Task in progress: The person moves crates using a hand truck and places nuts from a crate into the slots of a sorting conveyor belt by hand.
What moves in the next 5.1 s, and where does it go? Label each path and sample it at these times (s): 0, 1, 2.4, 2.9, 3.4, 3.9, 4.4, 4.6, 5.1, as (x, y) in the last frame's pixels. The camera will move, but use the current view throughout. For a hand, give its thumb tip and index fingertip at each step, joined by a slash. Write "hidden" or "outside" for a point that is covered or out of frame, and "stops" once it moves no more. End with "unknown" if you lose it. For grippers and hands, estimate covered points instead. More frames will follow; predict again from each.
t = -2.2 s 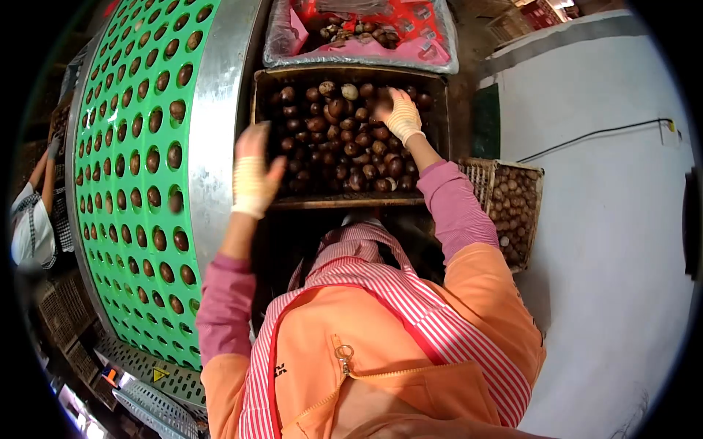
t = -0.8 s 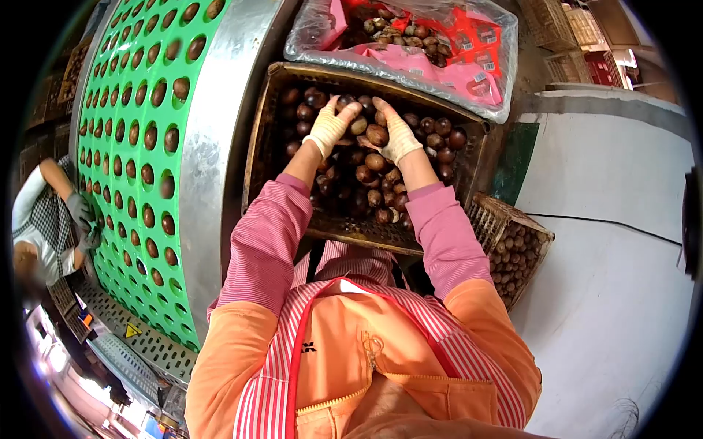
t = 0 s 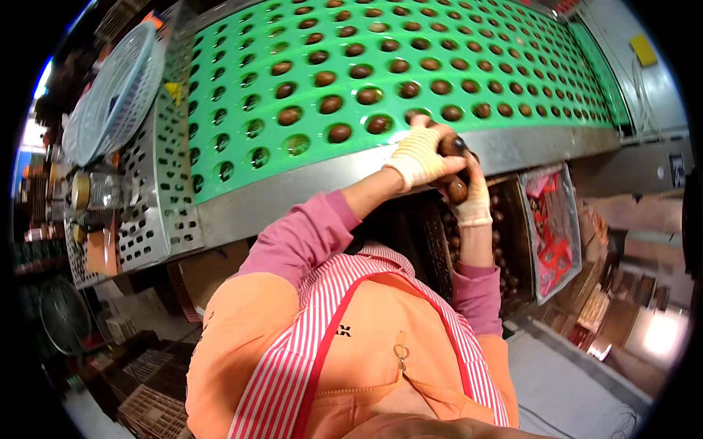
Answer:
handful of brown nuts: (454, 162) (216, 97) (224, 100) hidden hidden hidden hidden hidden hidden
left hand: (458, 167)/(449, 139) (216, 104)/(208, 97) (231, 107)/(225, 92) (225, 80)/(221, 71) (262, 157)/(258, 151) (209, 128)/(206, 125) (210, 125)/(218, 109) (215, 143)/(218, 127) (263, 153)/(261, 144)
right hand: (468, 155)/(451, 145) (241, 92)/(244, 71) (344, 153)/(345, 139) (348, 151)/(350, 137) (347, 153)/(348, 139) (362, 155)/(363, 140) (365, 153)/(368, 138) stops

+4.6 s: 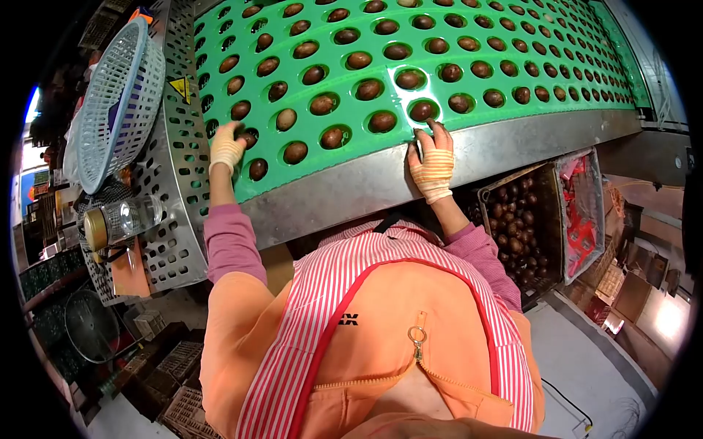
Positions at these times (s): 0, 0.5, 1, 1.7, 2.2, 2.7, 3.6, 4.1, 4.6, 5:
handful of brown nuts: hidden hidden hidden hidden hidden (519, 226) (515, 226) (520, 225) (527, 232) (530, 243)
left hand: (237, 140)/(238, 122) (297, 147)/(293, 138) (296, 84)/(290, 78) (482, 178)/(493, 152) (517, 208)/(536, 190) (510, 209)/(528, 188) (502, 230)/(513, 206) (508, 238)/(516, 213) (520, 240)/(524, 222) (531, 256)/(533, 225)
right hand: (414, 146)/(418, 131) (418, 147)/(422, 132) (450, 171)/(457, 160) (511, 258)/(531, 250) (511, 251)/(527, 233) (527, 232)/(528, 235) (529, 227)/(518, 223) (526, 227)/(512, 220) (537, 232)/(524, 223) (544, 236)/(529, 226)

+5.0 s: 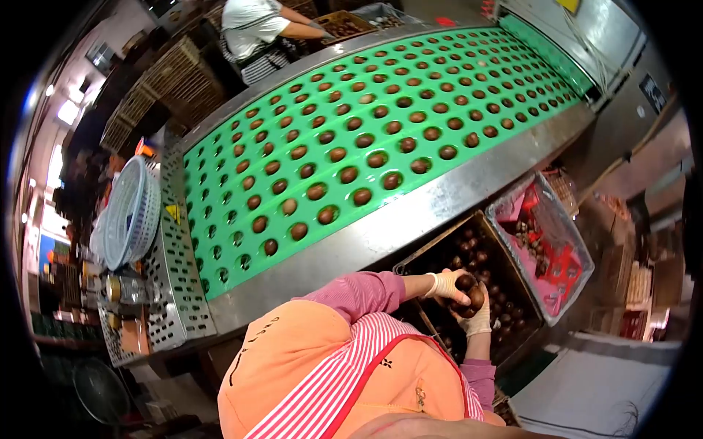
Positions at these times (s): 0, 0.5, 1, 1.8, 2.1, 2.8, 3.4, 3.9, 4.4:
handful of brown nuts: (467, 294) (458, 245) (302, 200) (299, 167) hidden hidden hidden hidden hidden
left hand: (468, 305)/(471, 276) (456, 262)/(451, 227) (294, 192)/(295, 188) (285, 160)/(282, 148) (279, 207)/(284, 190) (303, 215)/(302, 203) (323, 161)/(329, 154) (389, 198)/(395, 184) (421, 293)/(438, 270)
right hand: (485, 282)/(467, 279) (471, 228)/(450, 228) (310, 184)/(313, 186) (298, 145)/(305, 136) (317, 191)/(313, 177) (333, 185)/(332, 174) (390, 247)/(398, 235) (453, 318)/(465, 318) (456, 292)/(454, 302)

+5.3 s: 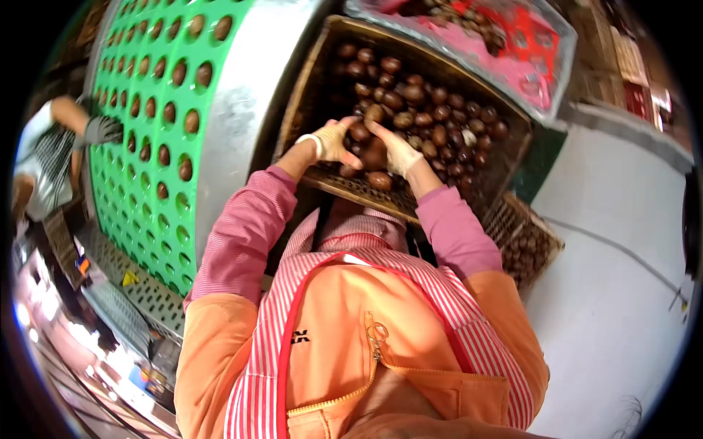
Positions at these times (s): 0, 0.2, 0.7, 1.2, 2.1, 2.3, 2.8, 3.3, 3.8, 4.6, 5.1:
handful of brown nuts: (366, 144) (357, 141) (357, 117) (160, 212) (132, 209) (133, 200) hidden hidden hidden hidden hidden
left hand: (354, 168)/(356, 119) (360, 166)/(352, 122) (351, 138)/(345, 87) (166, 217)/(149, 196) (130, 212)/(126, 208) (125, 202)/(123, 200) (179, 210)/(160, 201) (182, 244)/(169, 238) (183, 236)/(183, 233) (372, 134)/(381, 89) (374, 124)/(399, 109)
right hand: (369, 124)/(359, 130) (357, 121)/(344, 129) (361, 83)/(344, 91) (144, 197)/(155, 198) (125, 192)/(122, 175) (123, 187)/(122, 173) (143, 202)/(146, 192) (185, 215)/(173, 210) (197, 222)/(188, 213) (404, 121)/(419, 81) (399, 138)/(404, 121)

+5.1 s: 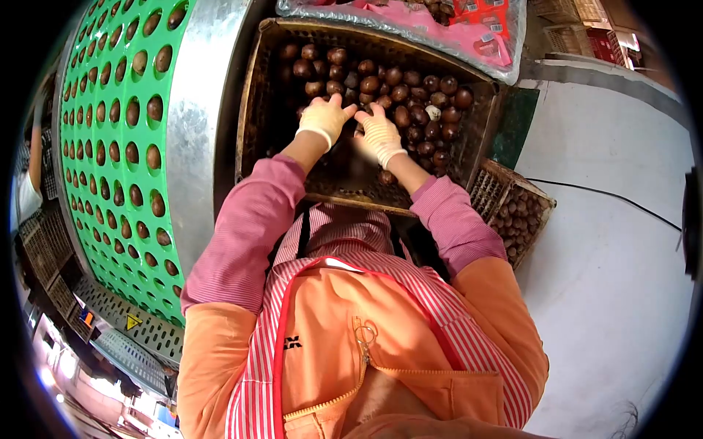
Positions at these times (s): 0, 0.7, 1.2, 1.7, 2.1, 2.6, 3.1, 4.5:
handful of brown nuts: hidden (326, 142) (336, 152) (342, 157) (333, 157) (171, 244) (161, 302) hidden
left hand: (327, 126)/(350, 105) (316, 159)/(319, 133) (329, 175)/(330, 144) (327, 168)/(329, 160) (319, 158)/(315, 130) (156, 285)/(157, 254) (166, 310)/(163, 305) (164, 282)/(155, 281)
right hand: (356, 134)/(357, 116) (332, 158)/(339, 136) (343, 169)/(341, 142) (335, 178)/(337, 167) (349, 176)/(342, 151) (179, 227)/(164, 202) (159, 296)/(151, 295) (152, 285)/(143, 283)

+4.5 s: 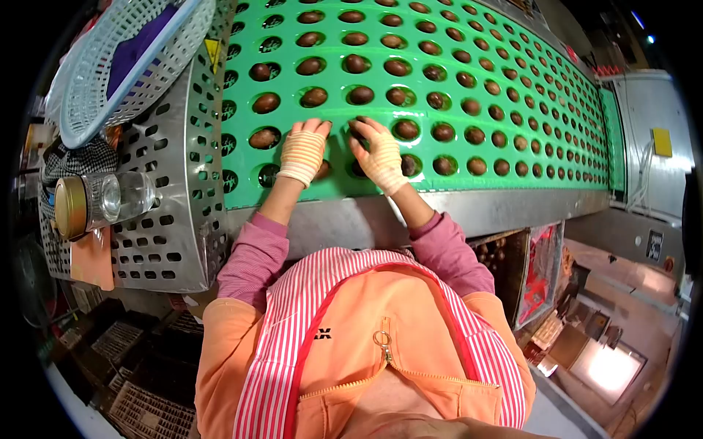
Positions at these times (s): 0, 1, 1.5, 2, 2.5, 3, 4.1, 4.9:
handful of brown nuts: hidden hidden hidden (469, 265) (458, 255) (510, 264) (245, 114) (238, 87)
left hand: (321, 142)/(323, 127) (312, 80)/(293, 60) (486, 278)/(497, 268) (453, 278)/(460, 277) (447, 271)/(451, 262) (514, 265)/(517, 256) (253, 127)/(240, 97) (238, 116)/(237, 108)
right hand: (353, 140)/(354, 123) (479, 332)/(482, 332) (468, 315)/(479, 311) (469, 317)/(476, 312) (464, 323)/(468, 312) (453, 314)/(461, 304) (465, 303)/(463, 299) (462, 303)/(465, 301)

